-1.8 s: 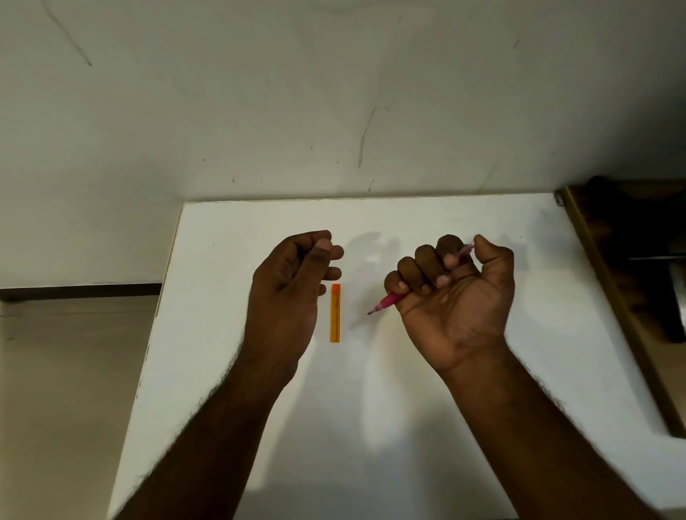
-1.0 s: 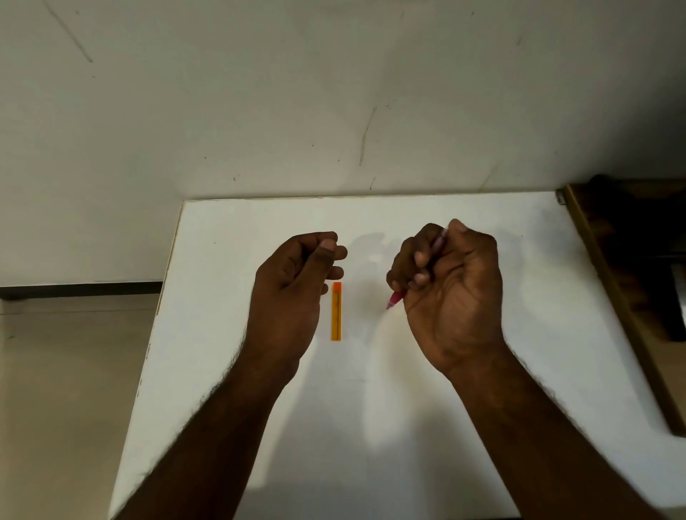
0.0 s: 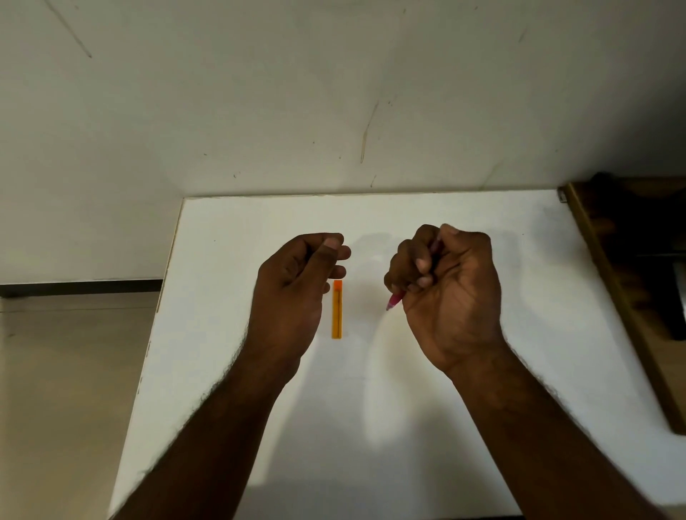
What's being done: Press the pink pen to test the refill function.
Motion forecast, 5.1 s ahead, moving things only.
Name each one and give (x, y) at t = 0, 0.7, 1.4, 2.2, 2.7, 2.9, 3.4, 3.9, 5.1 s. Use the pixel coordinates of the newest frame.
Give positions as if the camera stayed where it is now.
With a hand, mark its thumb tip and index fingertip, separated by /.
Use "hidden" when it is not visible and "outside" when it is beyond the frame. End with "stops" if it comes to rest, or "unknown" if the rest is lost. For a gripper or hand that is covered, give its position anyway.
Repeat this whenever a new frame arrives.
right hand: (439, 229)/(426, 259) (474, 232)/(455, 261) (469, 232)/(451, 262) (465, 231)/(450, 265) (465, 234)/(452, 266) (469, 232)/(453, 266) (468, 235)/(458, 268) (471, 236)/(454, 268) (470, 233)/(454, 262)

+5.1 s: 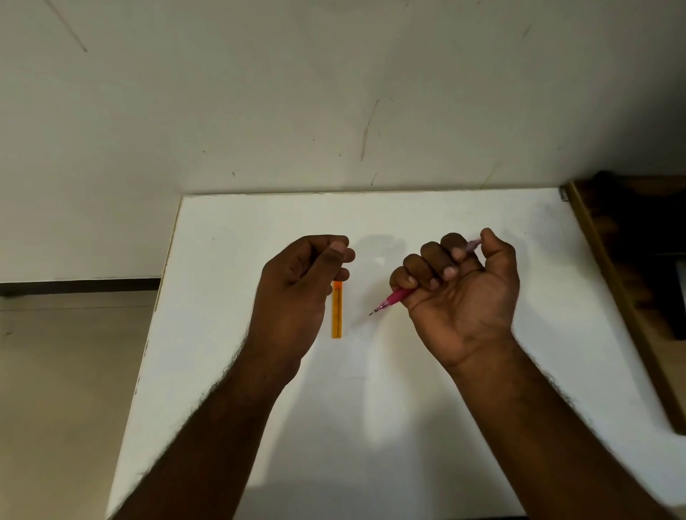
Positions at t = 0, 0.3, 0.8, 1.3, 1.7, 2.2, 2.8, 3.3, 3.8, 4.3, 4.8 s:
pink mechanical pen: (427, 277) (426, 277) (427, 276) (450, 264) (453, 262) (455, 262) (453, 263) (448, 265) (454, 265) (452, 266) (400, 291)
left hand: (332, 247)/(347, 244) (331, 246)/(346, 244) (332, 247)/(347, 244) (366, 289)/(345, 244) (374, 287)/(349, 244) (375, 287)/(354, 248) (374, 285)/(354, 248) (379, 287)/(358, 251) (371, 282)/(356, 250) (348, 288)/(351, 265) (342, 315)/(338, 287)
right hand: (472, 231)/(457, 261) (471, 232)/(456, 261) (475, 232)/(460, 260) (501, 229)/(487, 253) (504, 230)/(493, 253) (506, 230)/(492, 253) (501, 234)/(494, 257) (496, 233)/(489, 257) (503, 234)/(492, 255) (506, 236)/(484, 249) (396, 267)/(389, 258)

